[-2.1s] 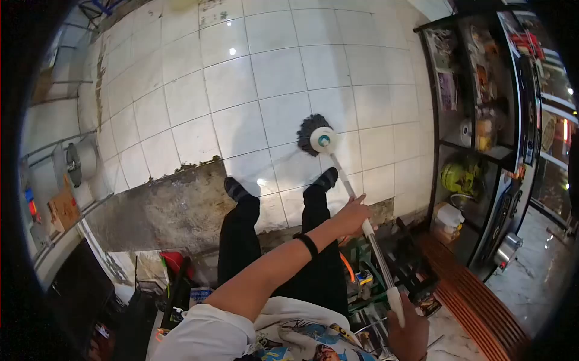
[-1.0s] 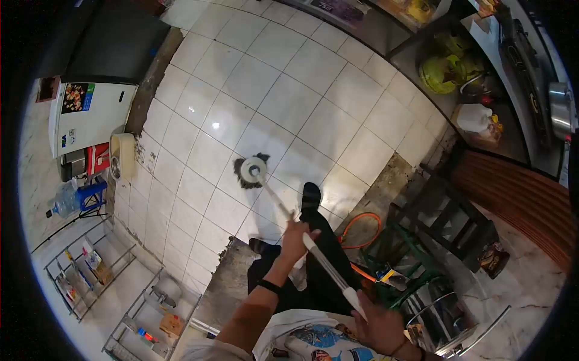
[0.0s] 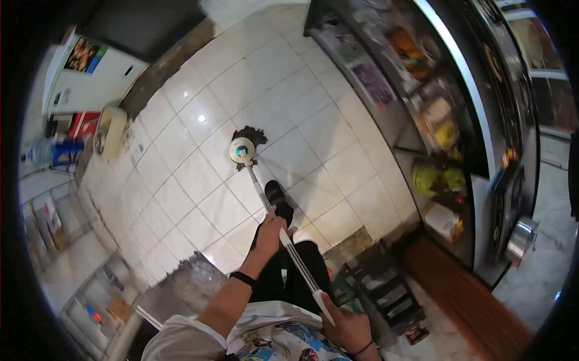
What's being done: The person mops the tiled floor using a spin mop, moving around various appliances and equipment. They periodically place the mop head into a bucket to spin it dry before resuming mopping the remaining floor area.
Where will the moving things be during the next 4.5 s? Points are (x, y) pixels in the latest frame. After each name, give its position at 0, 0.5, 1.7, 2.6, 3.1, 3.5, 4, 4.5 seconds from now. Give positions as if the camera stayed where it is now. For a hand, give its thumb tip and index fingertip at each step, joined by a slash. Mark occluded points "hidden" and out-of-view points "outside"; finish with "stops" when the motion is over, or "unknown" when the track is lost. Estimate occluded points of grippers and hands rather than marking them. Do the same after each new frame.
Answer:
spin mop: (265, 201) (188, 149) (233, 287) (255, 306) (234, 291) (200, 197) (181, 267) (135, 216)
left hand: (295, 230)/(283, 232) (232, 159)/(220, 164) (250, 257)/(249, 263) (253, 279)/(254, 280) (238, 261)/(240, 263) (210, 167)/(211, 163) (193, 241)/(197, 246) (132, 174)/(138, 185)
right hand: (322, 319)/(323, 294) (260, 209)/(255, 184) (262, 275)/(248, 268) (252, 311)/(241, 305) (227, 291)/(222, 280) (155, 197)/(169, 162) (176, 240)/(170, 236) (57, 197)/(66, 191)

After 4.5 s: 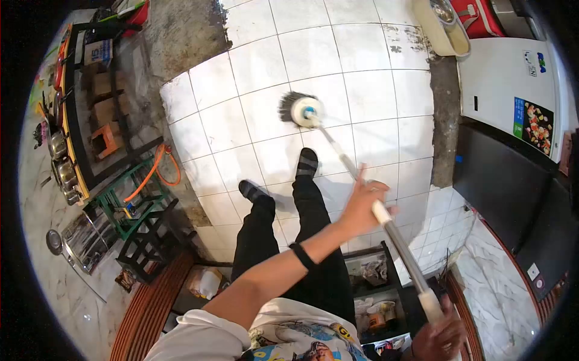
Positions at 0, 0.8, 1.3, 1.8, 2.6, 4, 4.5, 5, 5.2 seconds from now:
spin mop: (349, 166) (284, 238) (208, 257) (322, 259) (493, 221) (198, 260) (257, 255) (391, 259) (404, 259)
left hand: (392, 206)/(377, 205) (336, 249)/(323, 249) (230, 242)/(228, 248) (338, 246)/(330, 255) (484, 234)/(480, 233) (225, 241)/(223, 244) (309, 244)/(300, 241) (409, 264)/(401, 260) (409, 264)/(399, 265)
right hand: (450, 335)/(438, 328) outside (251, 313)/(259, 315) (374, 340)/(383, 340) (497, 301)/(489, 305) (243, 314)/(250, 317) (272, 350)/(281, 352) (384, 360)/outside (417, 359)/(421, 355)

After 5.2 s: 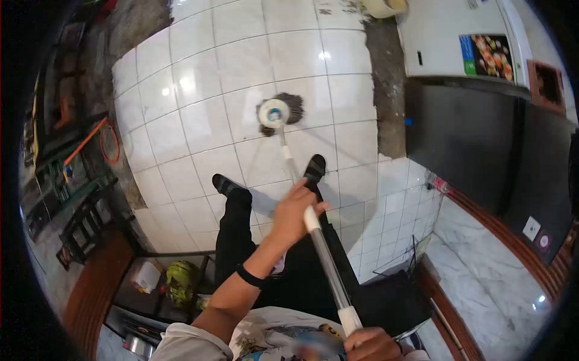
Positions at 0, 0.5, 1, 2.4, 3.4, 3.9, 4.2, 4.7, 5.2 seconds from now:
spin mop: (293, 171) (436, 185) (454, 201) (466, 202) (278, 303) (301, 296) (285, 286) (191, 283) (200, 255)
left hand: (328, 207)/(310, 208) (406, 208)/(399, 211) (439, 227)/(431, 223) (463, 214)/(456, 217) (295, 271)/(296, 277) (331, 260)/(335, 264) (316, 240)/(326, 247) (206, 239)/(211, 246) (214, 205)/(226, 213)
right hand: outside (477, 308)/(469, 310) (490, 288)/(475, 296) (503, 271)/(500, 272) (351, 332)/(358, 327) outside outside (219, 337)/(224, 332) outside

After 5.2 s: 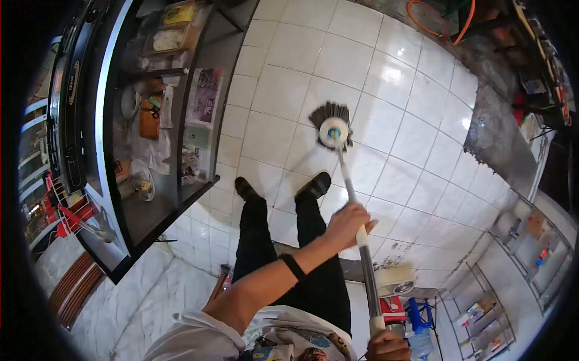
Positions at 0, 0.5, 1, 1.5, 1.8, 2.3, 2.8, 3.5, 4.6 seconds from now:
spin mop: (351, 194) (268, 202) (235, 216) (198, 276) (203, 284) (198, 275) (241, 110) (225, 265) (272, 80)
left hand: (373, 223)/(362, 226) (301, 211)/(297, 222) (286, 218)/(281, 223) (228, 261)/(230, 267) (224, 271)/(228, 276) (235, 254)/(239, 260) (312, 93)/(309, 101) (256, 235)/(259, 240) (343, 83)/(336, 100)
right hand: outside (331, 349)/(337, 347) (344, 328)/(337, 323) (212, 331)/(213, 328) (211, 307)/(216, 309) (204, 344)/(215, 343) (231, 243)/(252, 244) (201, 312)/(228, 311) (420, 276)/(412, 262)

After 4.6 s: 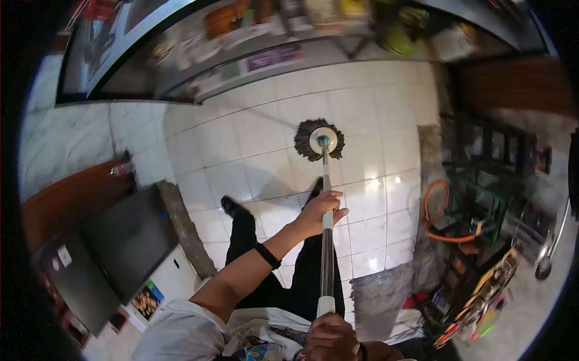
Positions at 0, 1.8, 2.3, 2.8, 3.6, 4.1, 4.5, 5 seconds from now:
spin mop: (327, 184) (498, 105) (509, 113) (489, 144) (402, 198) (377, 246) (416, 261) (299, 275)
left hand: (346, 212)/(331, 214) (486, 135)/(481, 129) (502, 139)/(498, 136) (490, 169)/(483, 172) (427, 204)/(415, 209) (384, 241)/(372, 244) (424, 268)/(414, 266) (332, 273)/(323, 274)
right hand: (306, 358)/(303, 351) (534, 179)/(531, 187) (545, 168)/(546, 176) (545, 202)/(541, 211) (509, 265)/(499, 275) (454, 310)/(444, 314) (447, 340)/(439, 341) (376, 346)/(371, 346)

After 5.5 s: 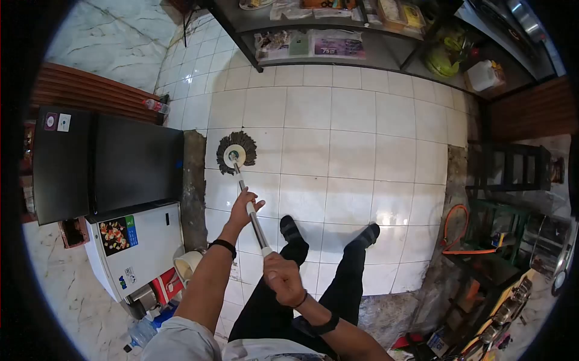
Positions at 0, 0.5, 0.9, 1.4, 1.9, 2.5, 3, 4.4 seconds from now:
spin mop: (242, 187) (380, 227) (455, 226) (384, 226) (207, 190) (223, 203) (383, 287) (202, 279)
left hand: (265, 204)/(256, 203) (384, 251)/(375, 252) (450, 254)/(443, 249) (409, 256)/(394, 257) (239, 203)/(231, 207) (253, 216)/(243, 219) (383, 290)/(373, 292) (226, 279)/(219, 282)
right hand: (270, 274)/(276, 282) (408, 359)/outside (466, 321)/(450, 331) (435, 346)/(432, 356) (229, 254)/(239, 262) (259, 271)/(266, 288) outside (204, 349)/(213, 353)

